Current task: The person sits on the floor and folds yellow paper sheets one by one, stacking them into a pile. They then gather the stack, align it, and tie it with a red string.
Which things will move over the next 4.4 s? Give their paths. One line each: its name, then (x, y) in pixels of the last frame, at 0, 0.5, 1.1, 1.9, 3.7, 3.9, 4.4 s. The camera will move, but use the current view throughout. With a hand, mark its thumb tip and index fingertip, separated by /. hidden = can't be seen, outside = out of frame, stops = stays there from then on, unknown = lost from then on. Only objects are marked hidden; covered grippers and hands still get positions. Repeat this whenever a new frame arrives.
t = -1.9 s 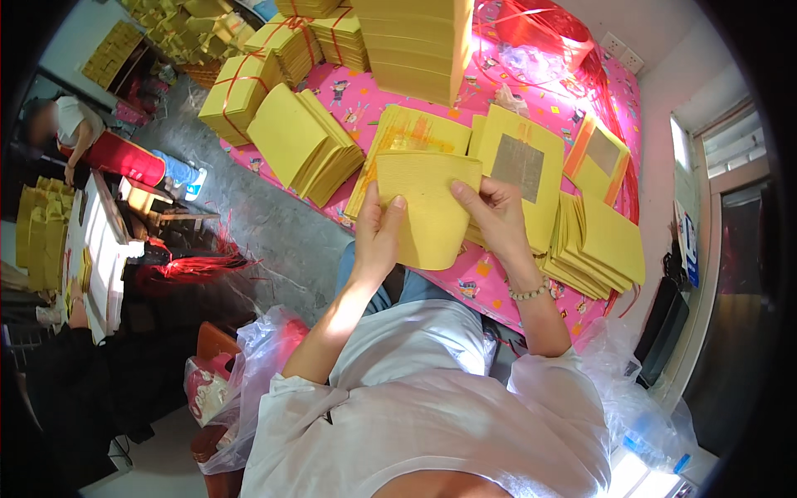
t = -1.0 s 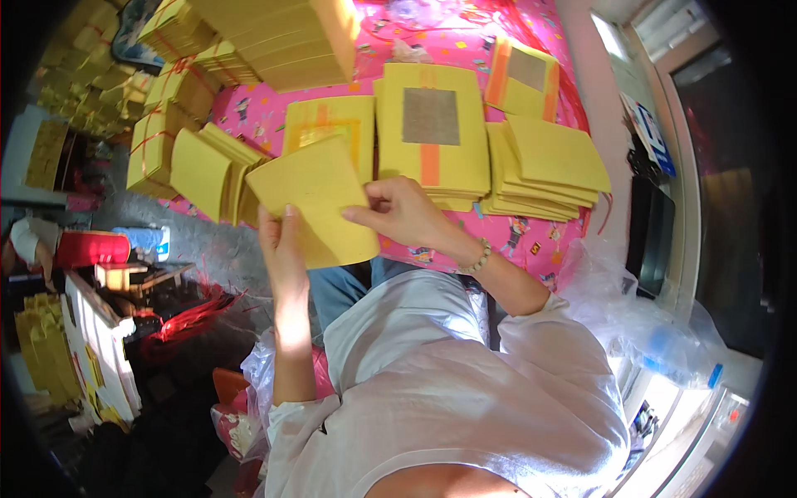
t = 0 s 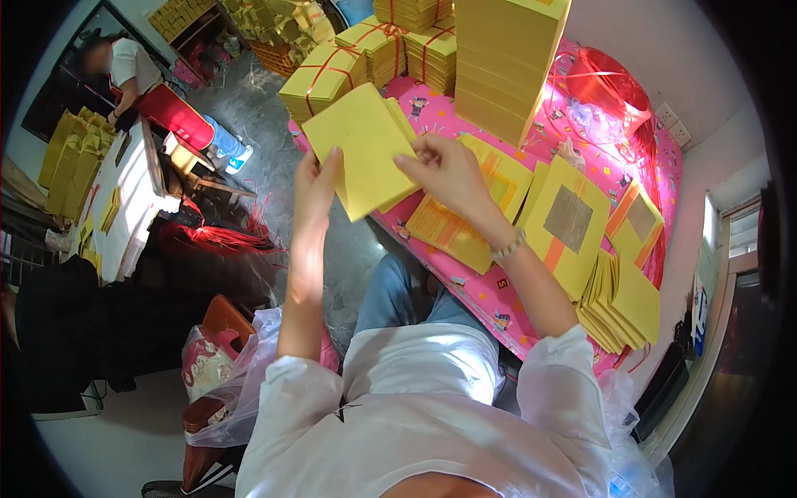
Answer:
folded yellow paper packet: (361, 149) (378, 137) (378, 139) (363, 161) hidden hidden hidden
stack of folded yellow papers: (401, 131) (401, 131) (391, 173) (377, 155) (495, 194) (494, 194) (503, 186)
left hand: (337, 149)/(341, 141) (358, 136)/(359, 139) (367, 148)/(359, 153) (358, 182)/(343, 164) (457, 245)/(448, 172) (465, 248)/(435, 159) (473, 249)/(422, 142)
right hand: (400, 164)/(415, 155) (406, 139)/(425, 127) (401, 146)/(409, 151) (398, 184)/(404, 152) (478, 262)/(530, 160) (481, 244)/(514, 160) (473, 256)/(515, 160)

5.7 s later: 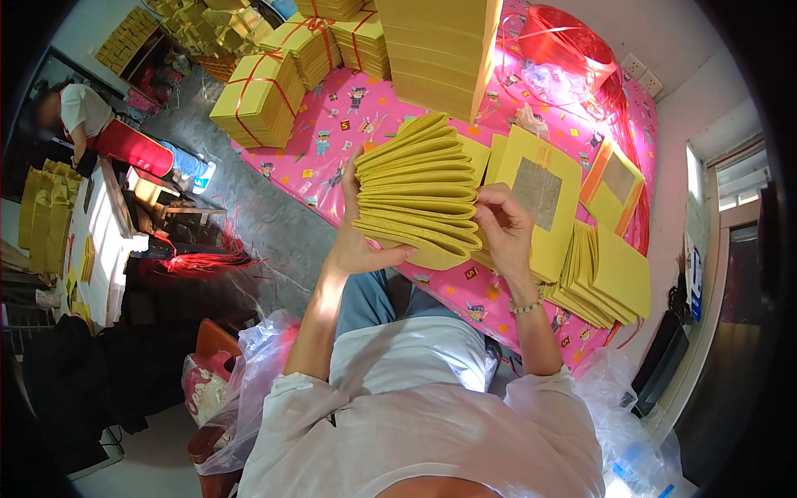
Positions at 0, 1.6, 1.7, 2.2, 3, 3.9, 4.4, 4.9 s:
stack of folded yellow papers: (417, 189) (420, 192) (419, 191) (419, 194) (410, 188) (413, 175) (509, 209) (625, 225)
left hand: (415, 249)/(358, 151) (418, 240)/(384, 170) (418, 240)/(384, 170) (420, 245)/(387, 174) (420, 248)/(379, 167) (418, 225)/(394, 173) (465, 204)/(462, 162) (640, 215)/(609, 169)
right hand: (470, 210)/(472, 197) (488, 155)/(451, 134) (487, 156)/(451, 134) (492, 170)/(456, 142) (428, 257)/(425, 188) (445, 231)/(485, 122) (520, 282)/(567, 155) (656, 206)/(631, 158)

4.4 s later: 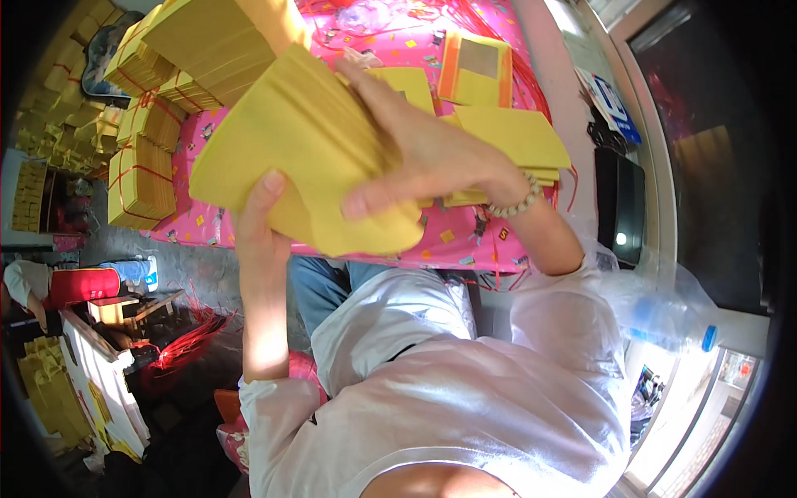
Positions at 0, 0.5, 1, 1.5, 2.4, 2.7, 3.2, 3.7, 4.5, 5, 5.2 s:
stack of folded yellow papers: (311, 152) (455, 89) (544, 107) (524, 138) (533, 111) (535, 97) (478, 60) (408, 89) (414, 97) (376, 77) (372, 83)
stack of folded yellow papers: (517, 143) (517, 143) (517, 143) (517, 143) (498, 158) (495, 143) (422, 102) (351, 120) (355, 119) hidden hidden
left hand: (268, 174)/(266, 140) (439, 66)/(402, 52) (472, 226)/(470, 219) (478, 203)/(476, 200) (492, 163)/(484, 153) (487, 153)/(473, 132) (404, 112)/(389, 87) (336, 127)/(325, 109) (364, 125)/(330, 113) (366, 95)/(280, 73) (341, 75)/(286, 73)
right hand: (349, 209)/(346, 70) (475, 49)/(435, 26) (556, 81)/(512, 72) (529, 121)/(504, 111) (545, 71)/(531, 79) (558, 56)/(544, 67) (524, 30)/(500, 34) (463, 47)/(434, 46) (471, 62)/(438, 52) (453, 68)/(422, 47) (439, 58)/(412, 48)

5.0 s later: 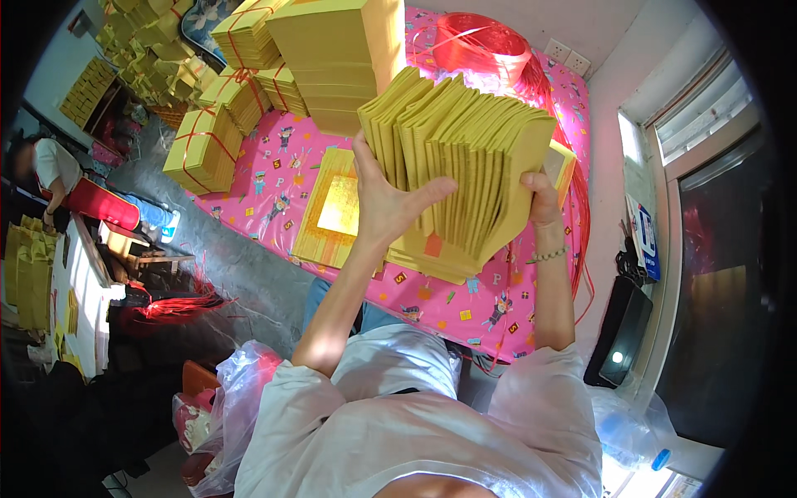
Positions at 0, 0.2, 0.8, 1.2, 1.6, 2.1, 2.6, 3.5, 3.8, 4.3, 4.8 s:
stack of folded yellow papers: (461, 162) (456, 167) (466, 178) (460, 175) (459, 176) (461, 167) (461, 170) (455, 164) (457, 169) (475, 164) (482, 167)
left hand: (452, 180)/(385, 125) (438, 154)/(387, 125) (412, 150)/(418, 160) (406, 156)/(406, 132) (437, 162)/(395, 132) (426, 148)/(398, 128) (386, 164)/(400, 148) (402, 174)/(417, 172) (391, 161)/(405, 154) (409, 129)/(418, 145) (439, 135)/(421, 134)
right hand: (524, 175)/(504, 144) (517, 165)/(497, 144) (488, 143)/(478, 159) (486, 138)/(471, 149) (495, 119)/(470, 120) (515, 157)/(492, 154) (512, 175)/(491, 171) (515, 174)/(491, 164) (528, 162)/(497, 159) (544, 148)/(498, 140) (548, 141)/(513, 132)

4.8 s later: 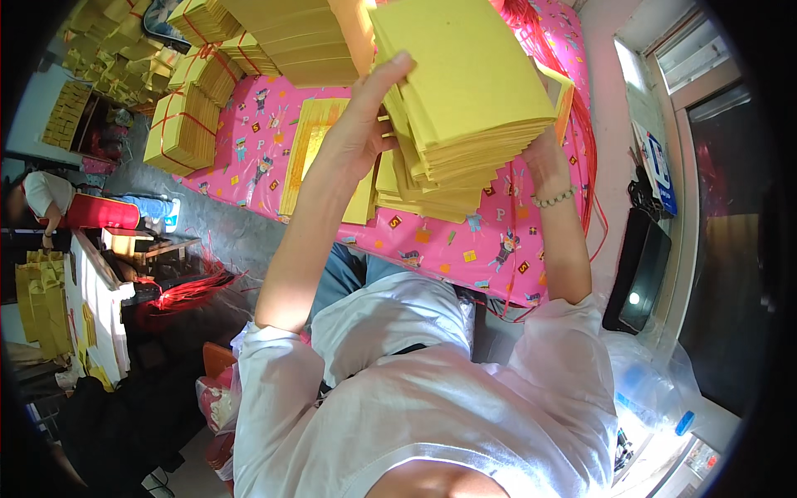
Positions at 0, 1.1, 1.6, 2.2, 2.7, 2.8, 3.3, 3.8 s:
stack of folded yellow papers: (462, 90) (470, 107) (465, 102) (475, 99) stops
left hand: (400, 56)/(392, 66) (455, 96)/(409, 85) (391, 116)/(382, 96) (417, 86)/(380, 88) (381, 90)/(377, 83) (373, 87)/(376, 79) (366, 84)/(391, 84) (366, 83)/(387, 86)
right hand: (534, 56)/(495, 52) (532, 71)/(498, 68) (528, 68)/(498, 70) (535, 77)/(508, 76) (531, 85)/(507, 82) (529, 85)/(506, 82) (531, 93)/(511, 87) (531, 99)/(513, 92)

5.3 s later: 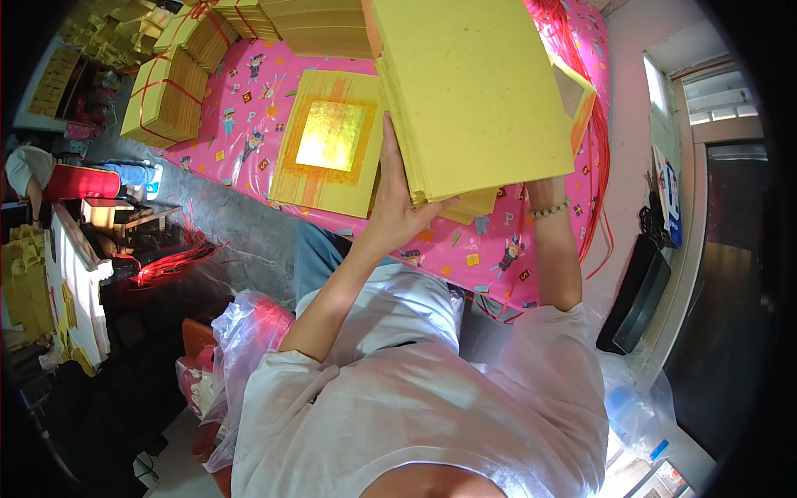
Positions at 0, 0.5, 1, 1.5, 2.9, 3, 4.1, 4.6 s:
stack of folded yellow papers: (473, 97) (483, 90) stops
left hand: (455, 204)/(398, 122) (446, 201)/(396, 121) (393, 110)/(396, 86) (399, 99)/(403, 82) (417, 19)/(436, 34) (416, 18)/(435, 33) (408, 18)/(430, 32) (402, 12)/(426, 26)
right hand: (539, 107)/(526, 94) (532, 109)/(522, 93) (495, 147)/(502, 122) (521, 128)/(505, 112) (449, 196)/(458, 196) (450, 194)/(458, 194) (459, 191)/(464, 186) (461, 189)/(469, 184)

